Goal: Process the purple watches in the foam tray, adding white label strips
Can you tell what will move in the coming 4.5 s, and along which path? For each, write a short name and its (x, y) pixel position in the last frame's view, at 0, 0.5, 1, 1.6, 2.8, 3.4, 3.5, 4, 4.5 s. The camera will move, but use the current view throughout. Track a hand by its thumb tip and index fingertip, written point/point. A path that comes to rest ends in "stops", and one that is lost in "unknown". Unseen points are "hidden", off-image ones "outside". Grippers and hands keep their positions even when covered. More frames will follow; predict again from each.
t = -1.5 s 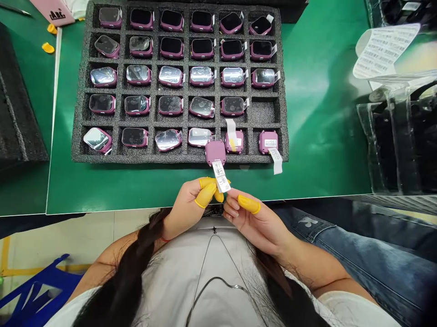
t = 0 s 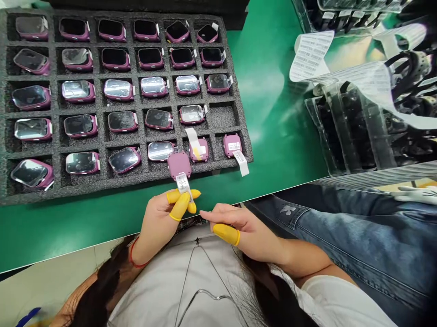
small white barcode label: (184, 190) (183, 192) (188, 199) (181, 192) hidden (182, 163) (182, 164) stops
left hand: (191, 196)/(196, 205) (190, 200)/(193, 199) (184, 192)/(185, 190) (180, 188)/(180, 187) (177, 185)/(172, 168) (187, 174)/(170, 148) stops
right hand: (212, 229)/(195, 218) (330, 153)/(311, 151) (254, 132)/(239, 126) (185, 181)/(179, 183) (183, 172)/(184, 179) (181, 156)/(189, 161) (182, 156)/(189, 163) (185, 158)/(188, 165) (184, 158)/(188, 166)

